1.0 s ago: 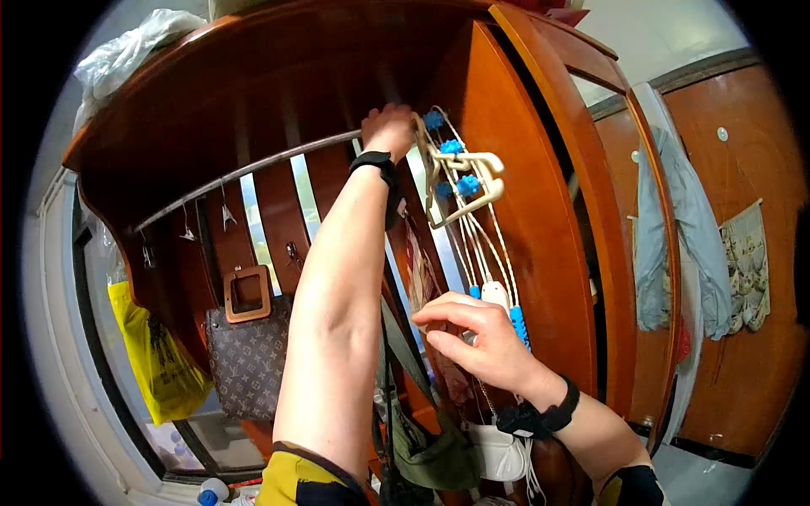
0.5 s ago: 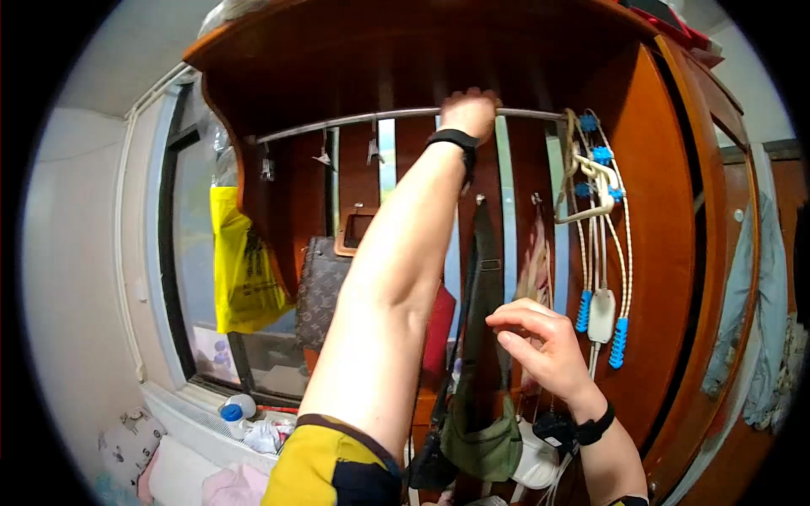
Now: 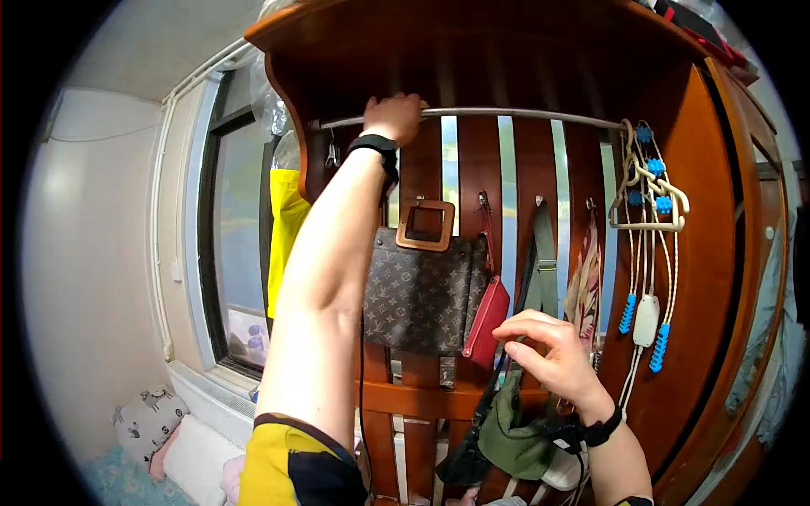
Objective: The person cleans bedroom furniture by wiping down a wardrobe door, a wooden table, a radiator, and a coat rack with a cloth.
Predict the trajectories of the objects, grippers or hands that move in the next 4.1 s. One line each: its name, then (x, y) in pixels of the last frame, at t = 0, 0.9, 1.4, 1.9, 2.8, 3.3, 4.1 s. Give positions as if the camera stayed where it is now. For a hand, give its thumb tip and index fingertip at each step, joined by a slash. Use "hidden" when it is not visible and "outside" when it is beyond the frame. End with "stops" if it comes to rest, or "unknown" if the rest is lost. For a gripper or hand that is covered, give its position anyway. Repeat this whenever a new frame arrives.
yellow cleaning cloth: (421, 105) (377, 146) (351, 115) (517, 117) outside (628, 10) hidden
left hand: (413, 112)/(416, 104) (361, 138)/(378, 116) (348, 103)/(344, 99) (506, 117)/(515, 100) outside (631, 18)/(624, 1) unknown
right hand: (511, 347)/(501, 334) (471, 342)/(460, 331) (506, 345)/(496, 335) (530, 350)/(520, 338) (729, 265)/(726, 251) unknown

